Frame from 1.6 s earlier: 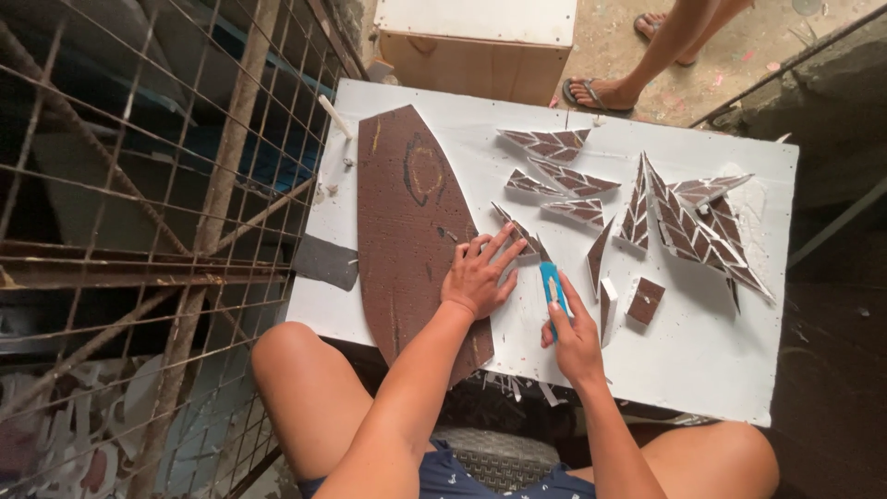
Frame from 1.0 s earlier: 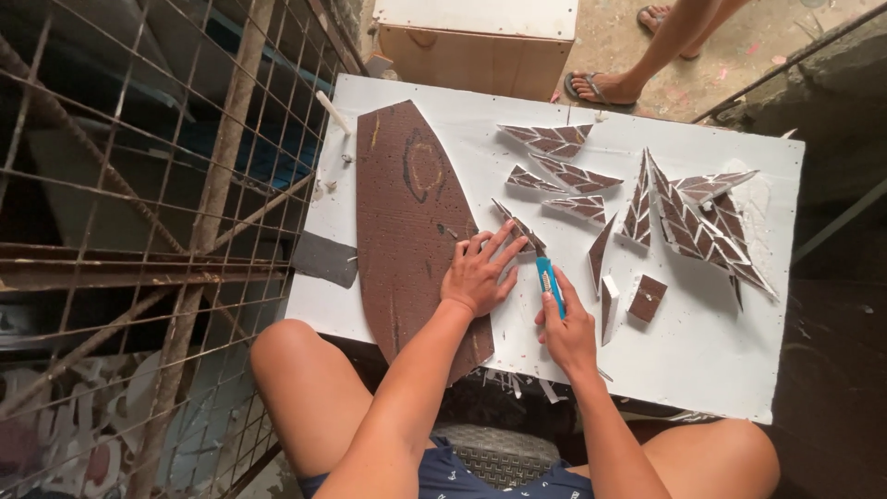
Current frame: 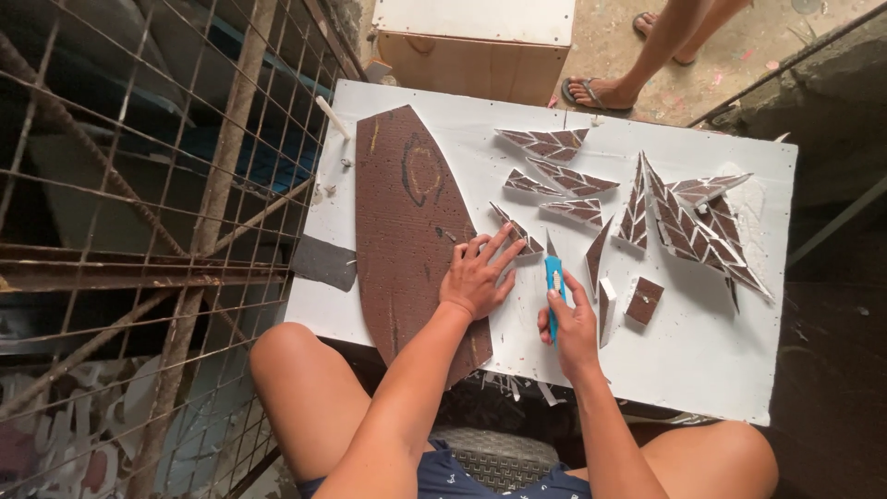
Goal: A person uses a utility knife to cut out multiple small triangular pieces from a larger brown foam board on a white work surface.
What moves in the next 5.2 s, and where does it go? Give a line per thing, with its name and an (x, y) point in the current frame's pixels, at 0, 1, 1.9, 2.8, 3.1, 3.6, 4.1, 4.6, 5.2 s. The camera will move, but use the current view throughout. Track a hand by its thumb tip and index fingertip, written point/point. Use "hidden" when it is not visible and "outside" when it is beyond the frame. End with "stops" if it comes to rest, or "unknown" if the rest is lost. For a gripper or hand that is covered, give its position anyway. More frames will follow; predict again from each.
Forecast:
blue utility knife: (554, 277) (530, 260) (533, 262) (542, 260) (530, 255) (525, 262) (537, 264) (537, 249) (548, 252)
right hand: (552, 292)/(558, 271) (531, 284)/(531, 247) (535, 284)/(532, 246) (546, 279)/(546, 248) (530, 279)/(528, 238) (527, 288)/(525, 244) (536, 291)/(539, 252) (535, 267)/(541, 242) (543, 272)/(552, 245)

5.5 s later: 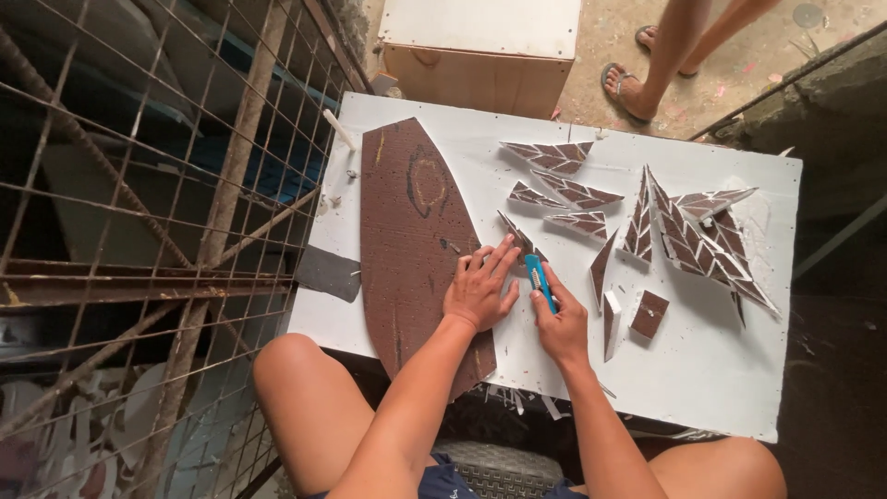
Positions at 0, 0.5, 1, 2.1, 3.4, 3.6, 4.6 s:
blue utility knife: (538, 276) (539, 278) (543, 283) (515, 211) (545, 262) (547, 263) (561, 259)
small carved brown foam triangle: (523, 238) (522, 238) (520, 238) (513, 227) (527, 254) (527, 259) (534, 251)
left hand: (514, 283)/(518, 249) (512, 284)/(518, 248) (510, 285)/(518, 247) (509, 284)/(518, 246) (510, 284)/(519, 259) (508, 282)/(517, 252) (513, 281)/(526, 265)
right hand: (538, 294)/(545, 266) (537, 296)/(542, 269) (547, 290)/(541, 269) (517, 238)/(515, 207) (523, 278)/(548, 268) (532, 281)/(551, 268) (538, 271)/(557, 266)

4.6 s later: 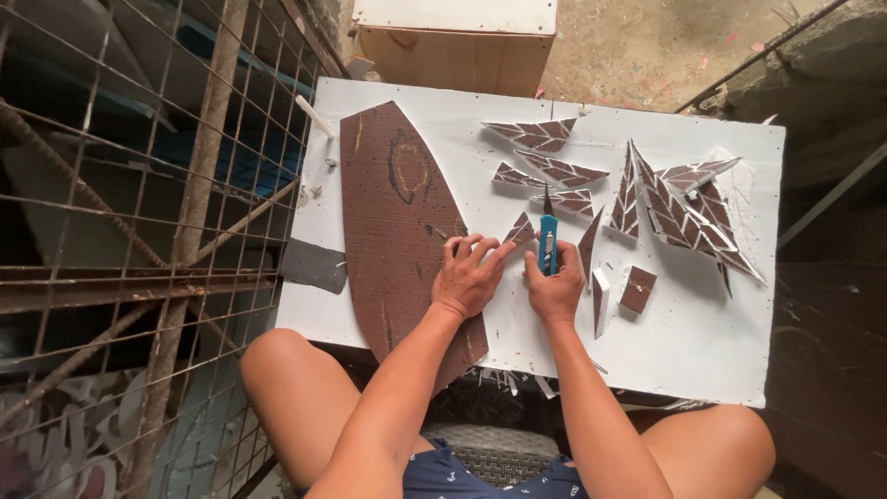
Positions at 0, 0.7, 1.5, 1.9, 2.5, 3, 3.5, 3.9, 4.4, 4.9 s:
blue utility knife: (547, 238) (543, 235) (522, 228) (552, 241) (510, 274) (509, 272) (509, 264) (512, 275) (522, 273) (513, 264)
small carved brown foam triangle: (520, 231) (519, 232) (510, 246) (513, 233) stops
left hand: (501, 263)/(513, 247) (510, 270)/(511, 244) (497, 260)/(502, 228) (506, 264)/(495, 235) (499, 259)/(498, 239) stops
right hand: (525, 252)/(543, 245) (520, 246)/(539, 242) (531, 256)/(534, 232) (540, 262)/(552, 245) (517, 306)/(516, 268) (513, 306)/(513, 268) (514, 304)/(513, 263) (516, 315)/(518, 274) (524, 306)/(528, 267) (520, 292)/(520, 258)

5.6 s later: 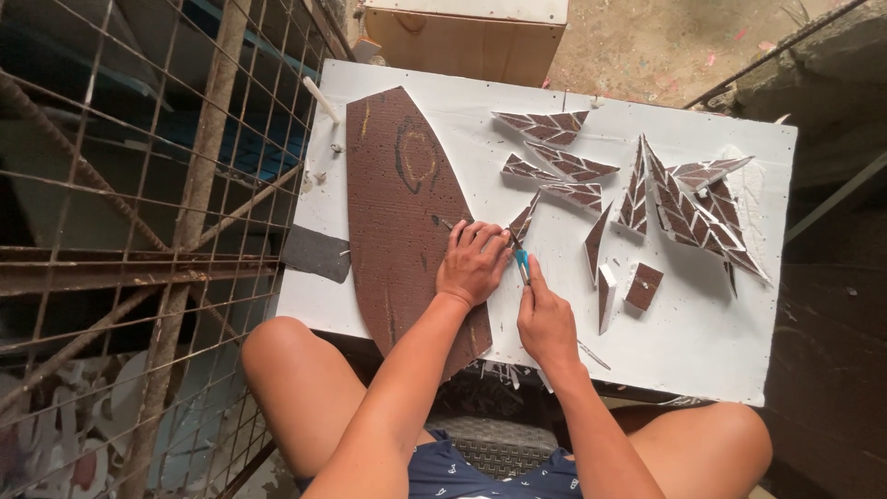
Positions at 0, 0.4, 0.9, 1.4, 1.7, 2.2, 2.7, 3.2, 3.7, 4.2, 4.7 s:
blue utility knife: (523, 263) (524, 269) (538, 281) (536, 276) (547, 238) (539, 215) (555, 267) (549, 251) (525, 256) (524, 250) (524, 246)
right hand: (529, 291)/(529, 257) (530, 299)/(530, 261) (538, 302)/(543, 268) (538, 295)/(540, 264) (522, 258)/(542, 242) (524, 240)/(536, 222) (550, 289)/(558, 266) (549, 275)/(556, 236) (530, 289)/(529, 250) (530, 289)/(529, 249) (533, 283)/(529, 243)

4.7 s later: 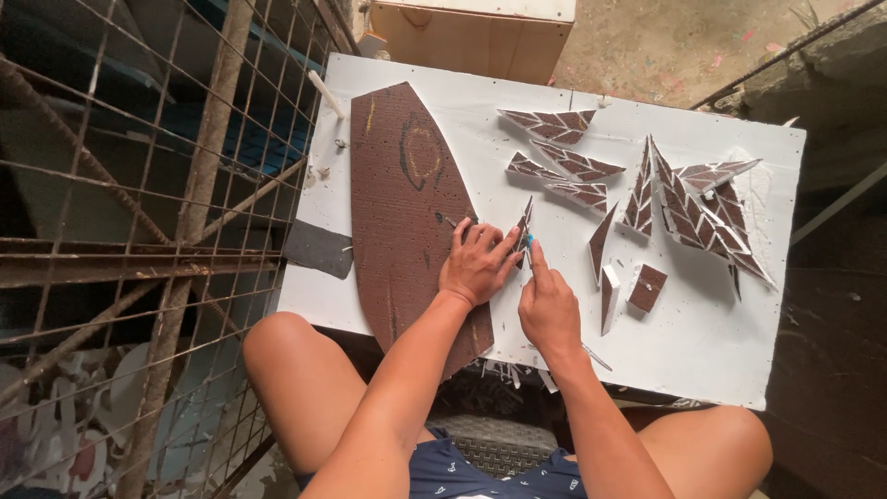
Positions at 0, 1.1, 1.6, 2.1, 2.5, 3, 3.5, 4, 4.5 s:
blue utility knife: (528, 245) (537, 253) (537, 260) (539, 264) (548, 264) (545, 266) (541, 268) (554, 221) (509, 200)
small carved brown foam triangle: (523, 227) (522, 230) (523, 230) (522, 230) (522, 230) (522, 231) (523, 231) (520, 231) (510, 242)
right hand: (537, 283)/(533, 243) (543, 277)/(540, 240) (542, 287)/(540, 250) (545, 286)/(543, 253) (550, 284)/(554, 250) (548, 289)/(549, 253) (546, 287)/(545, 252) (541, 240)/(553, 230) (522, 227)/(521, 207)

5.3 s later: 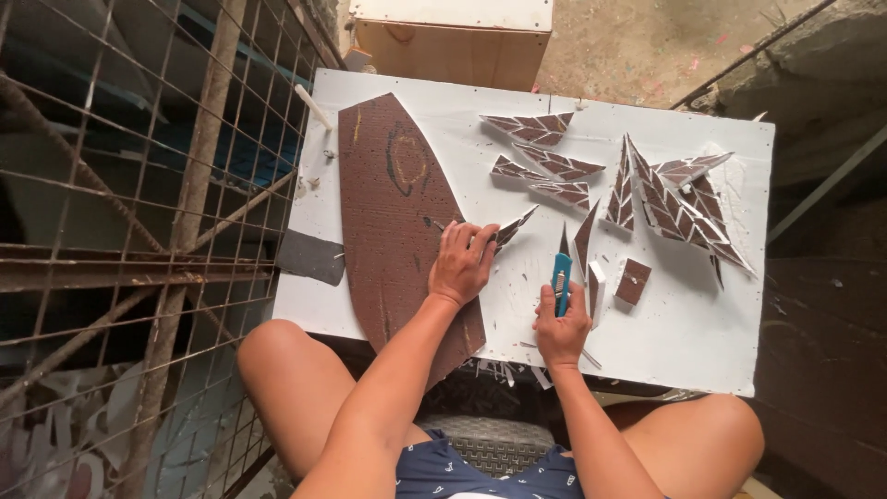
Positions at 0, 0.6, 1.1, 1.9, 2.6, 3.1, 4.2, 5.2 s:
blue utility knife: (561, 274) (526, 254) (524, 258) (527, 261) (532, 256) (532, 246) (534, 242) (539, 239)
left hand: (494, 245)/(496, 225) (492, 243)/(497, 226) (496, 239)/(484, 231) (498, 240)/(483, 238) stops
right hand: (548, 286)/(552, 289) (527, 276)/(531, 245) (524, 282)/(530, 250) (531, 284)/(532, 255) (541, 283)/(541, 253) (541, 271)/(539, 241) (545, 265)/(543, 238) (552, 264)/(550, 239)

